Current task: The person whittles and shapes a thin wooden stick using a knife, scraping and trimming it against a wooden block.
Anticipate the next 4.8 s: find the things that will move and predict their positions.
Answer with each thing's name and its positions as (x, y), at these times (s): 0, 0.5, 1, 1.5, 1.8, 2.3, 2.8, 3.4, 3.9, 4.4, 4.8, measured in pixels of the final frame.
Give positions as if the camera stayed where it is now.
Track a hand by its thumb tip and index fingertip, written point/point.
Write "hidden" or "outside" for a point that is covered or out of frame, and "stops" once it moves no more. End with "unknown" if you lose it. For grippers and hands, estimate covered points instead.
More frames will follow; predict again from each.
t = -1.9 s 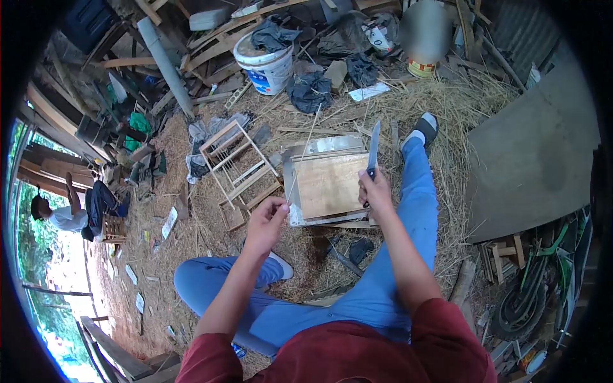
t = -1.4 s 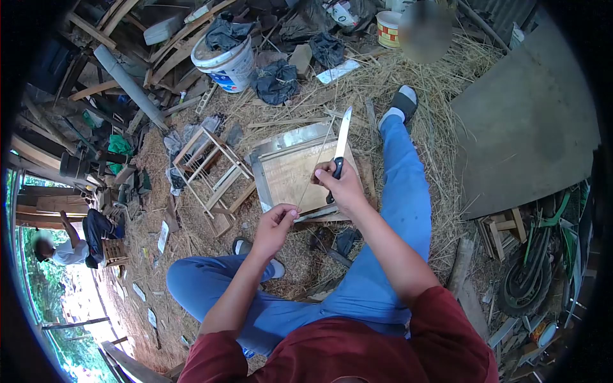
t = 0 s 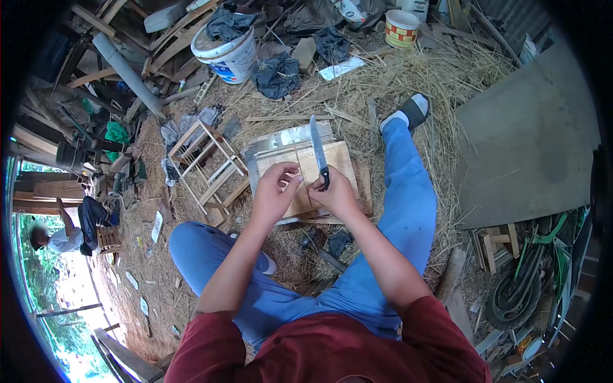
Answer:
black-handled knife: (320, 158) (323, 155) (346, 148) (342, 149) (338, 155) (302, 202) (281, 219) (288, 223) (299, 215) (322, 200) (316, 202)
thin wooden stick: (303, 179) (304, 174) (302, 173) (312, 186) (305, 193) (291, 202) (287, 203) (288, 207) (290, 205) (289, 204) (285, 205)
left hand: (301, 178)/(297, 167) (300, 171)/(297, 166) (290, 172)/(285, 166) (296, 196)/(297, 198) (287, 208)/(287, 209) (273, 221)/(273, 223) (268, 223)/(270, 226) (271, 225)/(272, 228) (270, 224)/(272, 226) (268, 224)/(270, 226) (266, 223)/(268, 221)
right hand: (310, 189)/(323, 184) (316, 185)/(328, 181) (323, 172)/(337, 172) (322, 172)/(336, 173) (321, 176)/(331, 178) (301, 201)/(308, 204) (289, 226)/(300, 225) (292, 231)/(303, 232) (302, 225)/(315, 227) (319, 212)/(326, 219) (315, 213)/(323, 220)

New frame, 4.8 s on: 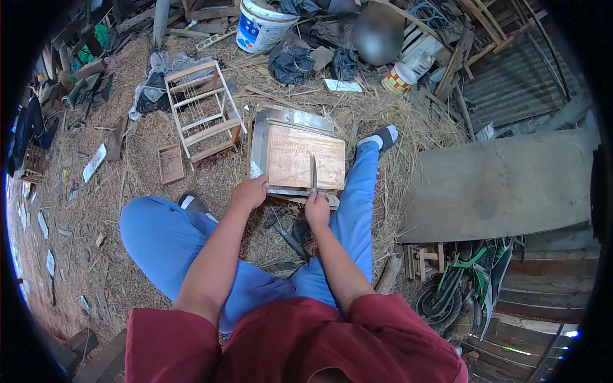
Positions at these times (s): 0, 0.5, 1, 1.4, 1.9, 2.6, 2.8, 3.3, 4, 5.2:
black-handled knife: (314, 180) (285, 182) (316, 178) (321, 181) (290, 181) (315, 178) (311, 177) (284, 183) (291, 183) (301, 183)
right hand: (313, 189)/(312, 199) (290, 194)/(297, 204) (315, 186)/(314, 196) (320, 188)/(317, 198) (295, 192)/(300, 202) (315, 186)/(313, 196) (314, 186)/(312, 193) (289, 193)/(295, 202) (297, 193)/(302, 202) (304, 193)/(306, 203)

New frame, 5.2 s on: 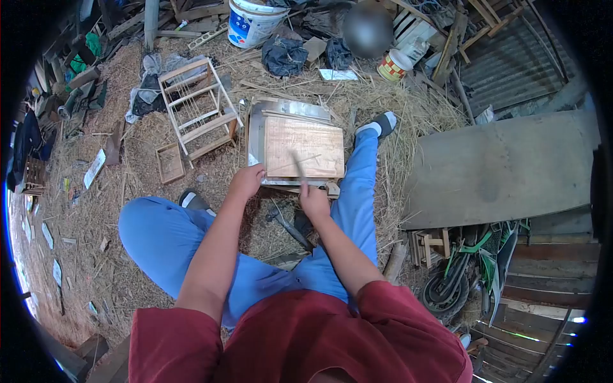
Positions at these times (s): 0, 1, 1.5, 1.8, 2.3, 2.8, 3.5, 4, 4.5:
black-handled knife: (300, 172) (319, 170) (294, 171) (290, 172) (282, 178) (322, 171) (319, 170) (309, 169) (291, 170)
right hand: (303, 182)/(306, 193) (311, 179)/(314, 192) (298, 181)/(304, 192) (296, 183)/(303, 193) (288, 187)/(297, 195) (321, 178)/(318, 190) (318, 176)/(317, 189) (305, 176)/(307, 189) (297, 182)/(302, 191)

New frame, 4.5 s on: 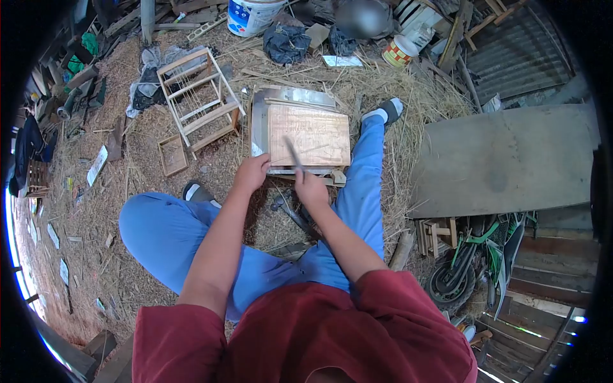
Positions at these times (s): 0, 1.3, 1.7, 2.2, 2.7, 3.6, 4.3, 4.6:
black-handled knife: (295, 158) (293, 164) (290, 167) (318, 161) (306, 160) (305, 163) (308, 162) (321, 161)
right hand: (302, 170)/(307, 180) (302, 171)/(307, 183) (305, 173)/(309, 185) (312, 174)/(317, 186) (307, 168)/(310, 181) (309, 173)/(312, 187) (316, 171)/(316, 183) (320, 171)/(318, 184)

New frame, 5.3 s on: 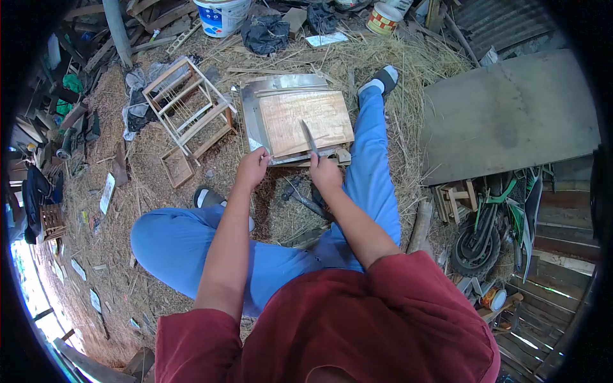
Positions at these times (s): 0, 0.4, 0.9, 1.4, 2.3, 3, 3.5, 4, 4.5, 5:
black-handled knife: (311, 143) (318, 141) (304, 150) (353, 114) (489, 19) outside outside outside outside outside
thin wooden stick: (292, 147) (295, 147) (294, 149) (306, 94) (438, 93) outside outside outside outside outside
left hand: (269, 158)/(265, 158) (271, 158)/(267, 157) (270, 158)/(265, 157) (279, 128)/(277, 130) (400, 170)/(395, 172) outside outside outside/(329, 3) outside outside/(340, 5)
right hand: (312, 153)/(318, 167) (306, 160)/(315, 172) (319, 156)/(323, 172) (355, 114)/(345, 125) (471, 51)/(460, 57) outside outside/(345, 1) (349, 1)/(366, 10) outside (364, 6)/(380, 15)

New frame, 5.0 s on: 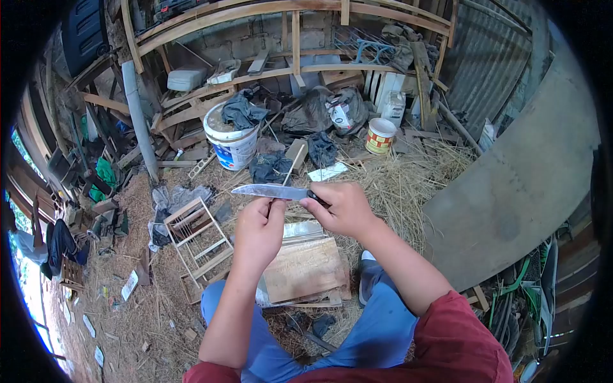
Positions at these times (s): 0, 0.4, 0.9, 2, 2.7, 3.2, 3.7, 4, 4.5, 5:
black-handled knife: (285, 192) (293, 187) (297, 181) (289, 190) (283, 193) (321, 169) (317, 158) (293, 182) (328, 154) (285, 195)
thin wooden stick: (286, 179) (291, 176) (284, 179) (285, 182) (281, 186) (278, 190) (284, 191) (277, 187) (287, 193) (280, 190)
right hand: (303, 203)/(323, 203) (313, 189)/(330, 191) (311, 194)/(326, 195) (301, 200)/(320, 198) (296, 203)/(311, 203) (327, 171)/(335, 179) (325, 170)/(336, 176) (310, 186)/(320, 191) (335, 169)/(347, 177) (297, 206)/(312, 204)

